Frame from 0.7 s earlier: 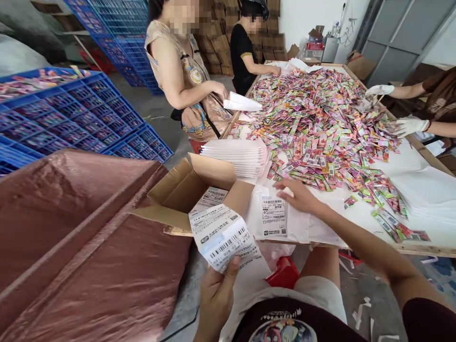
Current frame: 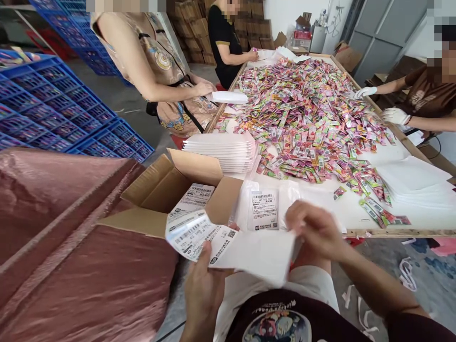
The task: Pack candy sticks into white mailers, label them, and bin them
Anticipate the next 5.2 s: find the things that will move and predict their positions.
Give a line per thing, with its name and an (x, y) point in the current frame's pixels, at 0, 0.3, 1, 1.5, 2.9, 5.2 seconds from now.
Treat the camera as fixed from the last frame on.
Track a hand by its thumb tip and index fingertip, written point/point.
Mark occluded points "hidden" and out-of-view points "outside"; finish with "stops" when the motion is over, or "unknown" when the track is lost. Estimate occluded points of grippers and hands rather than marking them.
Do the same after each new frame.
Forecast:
strip of shipping labels: (207, 241) (206, 242) (216, 233) (220, 234) (216, 226) (216, 226)
single shipping label: (294, 223) (307, 201) (307, 215) stops
single shipping label: hidden hidden hidden (231, 262) (326, 187) (382, 167)
left hand: (212, 234)/(220, 224) (209, 236)/(216, 224) (245, 253)/(239, 236) (216, 242)/(224, 225) (188, 256)/(183, 241) (303, 216)/(300, 227)
right hand: (299, 220)/(300, 225) (311, 186)/(313, 185) (270, 230)/(273, 196) (247, 250)/(236, 251) (355, 190)/(350, 187) (368, 151)/(364, 153)

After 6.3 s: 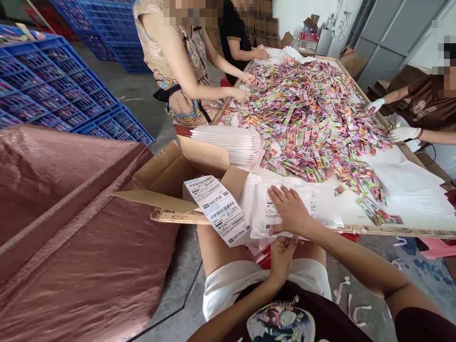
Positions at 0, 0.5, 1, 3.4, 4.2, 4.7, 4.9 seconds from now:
white padded mailer: (279, 211) (284, 211) (282, 210) outside hidden hidden hidden
white padded mailer: hidden hidden hidden hidden (221, 129) (223, 126) (231, 108)
left hand: (299, 235)/(300, 243) (281, 223)/(274, 216) (282, 218)/(276, 213) unknown
right hand: (268, 235)/(267, 192) (273, 184)/(281, 175) (277, 178)/(278, 175) outside (255, 141)/(252, 141) (248, 139)/(248, 140) (266, 129)/(262, 130)

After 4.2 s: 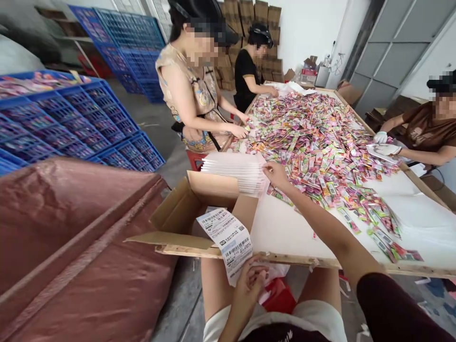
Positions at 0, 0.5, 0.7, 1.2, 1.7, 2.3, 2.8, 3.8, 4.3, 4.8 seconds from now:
white padded mailer: (234, 159) (234, 155) (243, 140) (295, 266) (292, 273) (287, 281) (292, 283) (298, 281) stops
bunch of candy sticks: hidden hidden hidden hidden hidden (301, 190) (280, 211) (352, 214) (339, 196) (293, 173)
left hand: (264, 271)/(261, 258) (271, 287)/(271, 277) (278, 286)/(277, 275) unknown
right hand: (265, 170)/(262, 169) (257, 166)/(257, 167) (275, 157)/(271, 158) (359, 231)/(349, 233) (306, 197)/(305, 194) (301, 193)/(300, 191) (286, 215)/(288, 212) (351, 219)/(354, 215) (334, 204)/(336, 203) (297, 185)/(291, 181)

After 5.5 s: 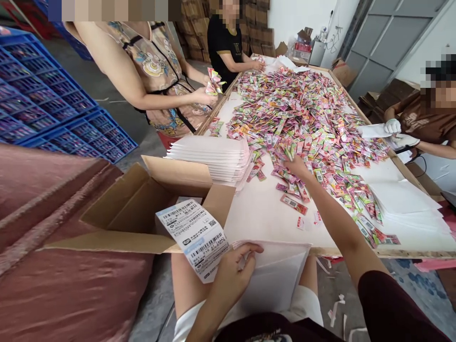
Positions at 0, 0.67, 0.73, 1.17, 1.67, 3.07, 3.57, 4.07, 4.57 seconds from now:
white padded mailer: (274, 276) (273, 277) (274, 276) (273, 277) (275, 278) (274, 274) (282, 255) (283, 256) (280, 256)
bunch of candy sticks: (288, 152) (294, 155) (295, 157) (291, 162) (274, 187) (278, 270) (279, 255) (278, 257) (273, 257)
bunch of candy sticks: hidden hidden hidden hidden hidden hidden hidden (331, 164) (317, 172)
left hand: (252, 255)/(263, 253) (253, 254)/(263, 254) (252, 254)/(263, 254) (253, 253)/(264, 250) (254, 256)/(265, 252) (279, 278)/(278, 235) (268, 266)/(269, 229) (270, 263)/(272, 230) (265, 263)/(268, 230)
right hand: (280, 166)/(282, 165) (284, 164)/(290, 164) (283, 166)/(289, 165) (283, 176)/(284, 169) (283, 197)/(280, 191) (281, 276)/(287, 268) (323, 182)/(325, 176) (327, 164)/(328, 165) (309, 176)/(314, 173)

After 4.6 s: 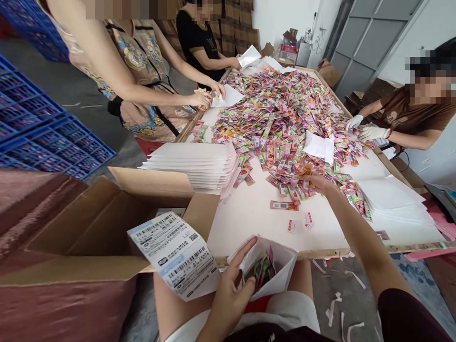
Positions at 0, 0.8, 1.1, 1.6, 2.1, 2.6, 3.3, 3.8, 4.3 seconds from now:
white padded mailer: (269, 267) (272, 267) (272, 267) (266, 264) (260, 262) (259, 261) (263, 265) (264, 265) (266, 269)
bunch of candy sticks: (306, 174) (308, 200) (316, 174) (297, 175) (281, 175) (265, 176) (264, 167) (300, 174) (276, 215)
left hand: (252, 276)/(256, 239) (255, 273)/(258, 240) (256, 274)/(259, 239) (250, 274)/(254, 239) (245, 271)/(249, 238) (245, 268)/(249, 237) (248, 273)/(252, 240) (251, 270)/(253, 239) (254, 269)/(253, 241)
right hand: (298, 178)/(303, 175) (310, 203)/(315, 203) (311, 181)/(312, 179) unknown

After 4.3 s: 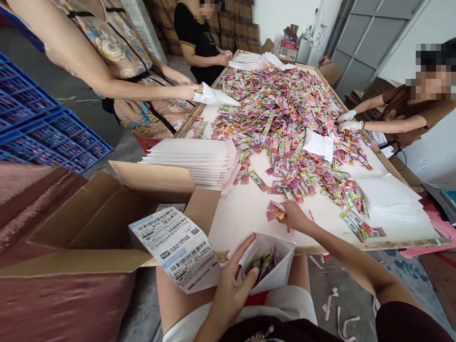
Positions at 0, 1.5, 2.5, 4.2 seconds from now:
bunch of candy sticks: (276, 212) (328, 156) (337, 178) hidden
right hand: (281, 216)/(280, 212) (318, 167)/(322, 160) (326, 182)/(332, 181) unknown

